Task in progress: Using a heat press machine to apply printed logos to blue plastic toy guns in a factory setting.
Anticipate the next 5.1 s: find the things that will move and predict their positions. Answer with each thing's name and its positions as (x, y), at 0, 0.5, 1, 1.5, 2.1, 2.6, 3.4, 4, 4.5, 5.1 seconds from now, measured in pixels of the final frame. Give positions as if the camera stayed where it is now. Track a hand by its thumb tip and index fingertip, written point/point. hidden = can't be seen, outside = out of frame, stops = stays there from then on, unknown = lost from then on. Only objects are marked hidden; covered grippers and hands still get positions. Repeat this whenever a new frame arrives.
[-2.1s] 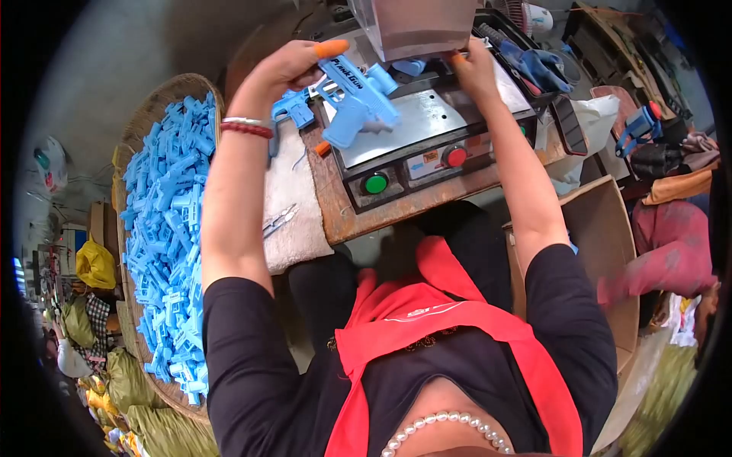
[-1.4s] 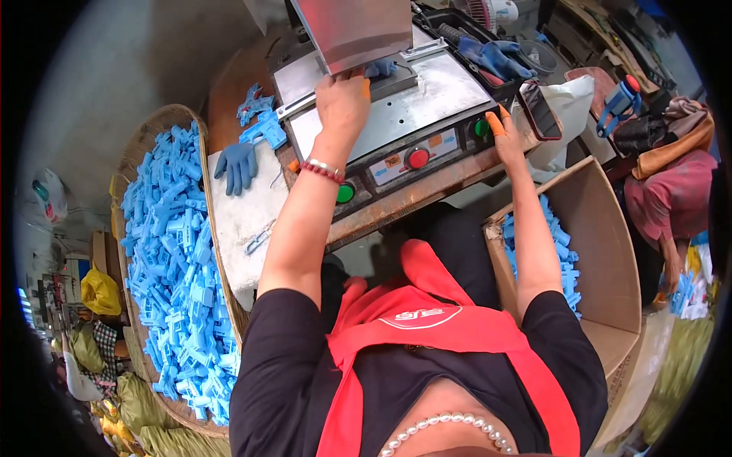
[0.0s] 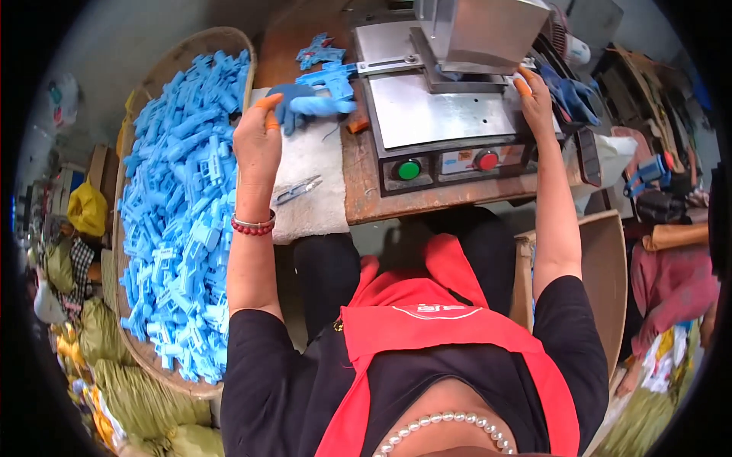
blue plastic toy gun: (455, 75) (513, 73) hidden hidden hidden hidden hidden hidden hidden hidden
blue plastic toy gun: (317, 106) (335, 131) (418, 96) (477, 66) (443, 73) (458, 71) (485, 67) hidden hidden hidden
blue plastic toy gun: hidden hidden hidden hidden hidden hidden (437, 95) (478, 63) (446, 59) hidden
left hand: (266, 112)/(272, 93) (302, 133)/(315, 109) (388, 87)/(371, 90) (443, 77)/(439, 56) (403, 160)/(409, 120) (214, 172)/(207, 164) (426, 105)/(404, 68) (455, 72)/(454, 53) (420, 174)/(429, 129) (297, 106)/(288, 95)
right hand: (518, 79)/(518, 66) (543, 80)/(549, 73) (562, 140)/(570, 132) (545, 137)/(556, 128) (545, 156)/(560, 140) (552, 152)/(567, 140) (511, 66)/(519, 62) (560, 171)/(572, 155) (550, 153)/(562, 143) (572, 157)/(579, 149)

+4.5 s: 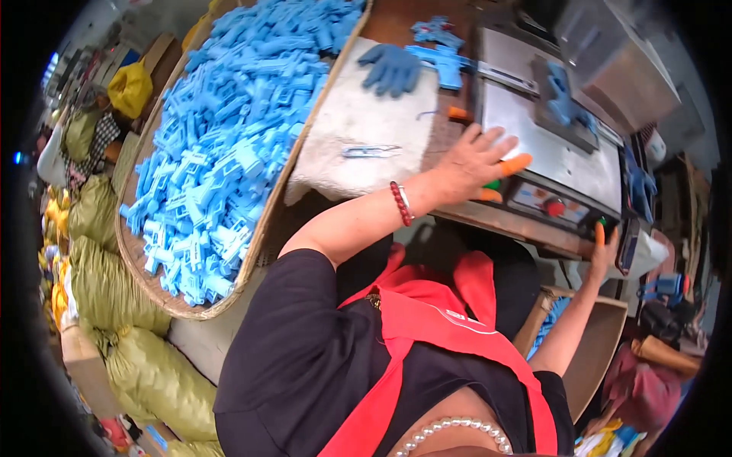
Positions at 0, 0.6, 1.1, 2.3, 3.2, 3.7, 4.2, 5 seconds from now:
blue plastic toy gun: hidden hidden (289, 75) (572, 110) (563, 110) (558, 109) (641, 227) hidden
blue plastic toy gun: hidden hidden hidden hidden (301, 69) (517, 113) (561, 109) hidden
left hand: (495, 191)/(525, 156) (406, 72)/(401, 57) (276, 97)/(258, 75) (546, 126)/(554, 101) (292, 85)/(282, 79) (498, 134)/(505, 105) (546, 113)/(552, 95) (361, 120)/(365, 94)
right hand: (600, 225)/(612, 221) (615, 238)/(623, 234) (611, 218)/(624, 211) (609, 240)/(626, 230) (606, 240)/(615, 228) (592, 133)/(596, 123) (642, 261)/(654, 255) (610, 235)/(625, 226)

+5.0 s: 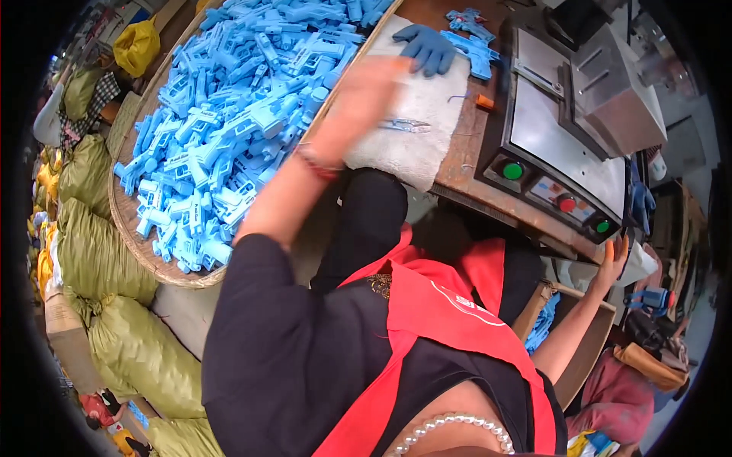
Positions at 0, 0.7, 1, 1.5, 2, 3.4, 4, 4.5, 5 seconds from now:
blue plastic toy gun: hidden (530, 75) (562, 124) (598, 128) (601, 124) (572, 111) (589, 323) hidden hidden
blue plastic toy gun: hidden hidden hidden hidden hidden (535, 105) (594, 115) (600, 122) (614, 138)
left hand: (397, 89)/(406, 66) (476, 98)/(500, 100) (527, 139)/(551, 117) (578, 125)/(587, 113) (586, 118)/(588, 106) (529, 75)/(533, 54) (571, 123)/(584, 104) (524, 172)/(554, 144) (333, 63)/(325, 53)
right hand: (611, 242)/(624, 236) (610, 155)/(617, 147) (616, 137)/(622, 135) (599, 328)/(613, 321) (606, 222)/(623, 221) (601, 132)/(604, 124) (630, 306)/(649, 298) (601, 229)/(614, 230) (607, 234)/(617, 232)

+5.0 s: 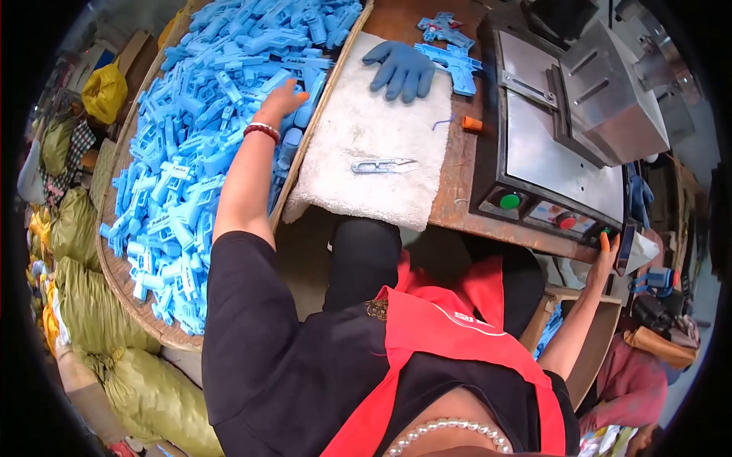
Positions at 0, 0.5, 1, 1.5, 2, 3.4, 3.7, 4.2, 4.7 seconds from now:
blue plastic toy gun: (610, 149) (624, 165) (636, 182) hidden hidden hidden hidden hidden hidden
blue plastic toy gun: hidden (499, 75) (561, 141) (586, 127) hidden (628, 307) hidden hidden hidden
blue plastic toy gun: hidden hidden hidden hidden hidden (596, 158) (602, 138) (585, 135) (615, 168)
left hand: (303, 96)/(293, 85) (446, 97)/(477, 73) (526, 161)/(552, 142) (568, 136)/(574, 114) (478, 152)/(498, 128) (539, 159)/(563, 131) (573, 125)/(573, 109) (517, 196)/(539, 165) (290, 88)/(283, 73)
right hand: (605, 234)/(614, 229) (614, 193)/(621, 180) (634, 175)/(641, 179) (613, 255)/(627, 247) (612, 241)/(624, 236) (634, 316)/(646, 314) (616, 289)/(631, 279) (602, 230)/(611, 221) (606, 256)/(616, 247)

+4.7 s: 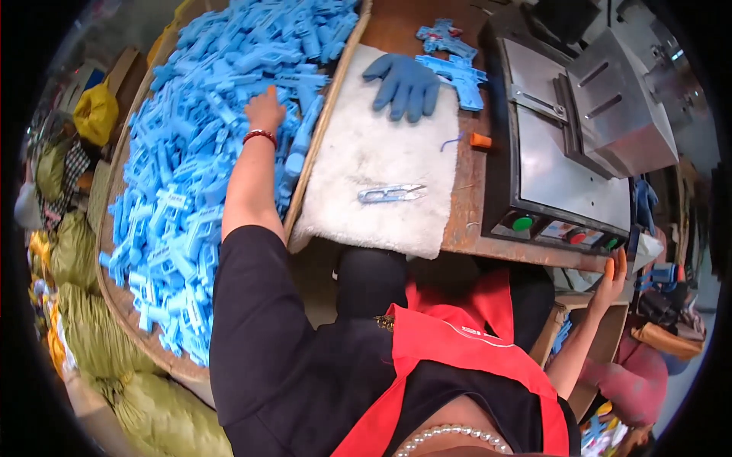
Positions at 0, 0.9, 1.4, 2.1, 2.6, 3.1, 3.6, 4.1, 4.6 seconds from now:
blue plastic toy gun: (626, 183) (669, 252) hidden hidden hidden hidden hidden hidden hidden
blue plastic toy gun: hidden (584, 138) (588, 138) (588, 138) (588, 138) (658, 243) hidden hidden hidden
blue plastic toy gun: hidden hidden hidden hidden (385, 102) (562, 144) (595, 138) hidden hidden
left hand: (280, 106)/(271, 90) (573, 144)/(576, 122) (558, 193)/(578, 151) (308, 147)/(291, 136) (337, 147)/(336, 112) (533, 162)/(558, 137) (574, 156)/(580, 129) (388, 115)/(395, 100) (282, 128)/(278, 117)
right hand: (612, 260)/(622, 250) (654, 241)/(662, 236) (610, 238)/(624, 228) (614, 256)/(622, 245) (619, 181)/(625, 169) (654, 241)/(667, 236) (613, 254)/(626, 243) (615, 249)/(625, 240) (622, 238)/(632, 226)

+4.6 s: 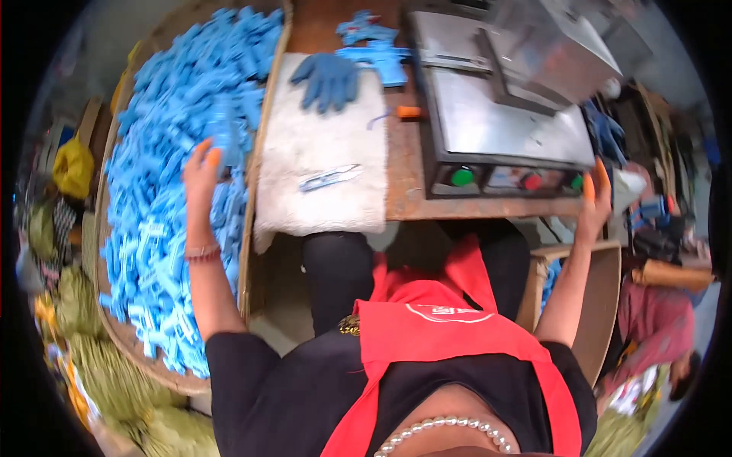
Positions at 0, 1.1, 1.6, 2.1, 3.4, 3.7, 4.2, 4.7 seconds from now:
blue plastic toy gun: (226, 131) (529, 79) hidden hidden hidden hidden hidden hidden
blue plastic toy gun: hidden hidden hidden hidden hidden hidden (231, 220) (476, 93)
left hand: (233, 143)/(230, 134) (518, 86)/(516, 65) (409, 153)/(420, 121) (222, 190)/(214, 175) (506, 106)/(509, 80) (470, 169)/(483, 132) (220, 249)/(218, 225) (449, 129)/(463, 90)
right hand: (591, 179)/(599, 165) (606, 223)/(618, 210) (578, 185)/(588, 173) (579, 190)/(591, 179) (591, 205)/(603, 192) (578, 175)/(586, 166) (583, 176)/(594, 168) (563, 97)/(559, 89)

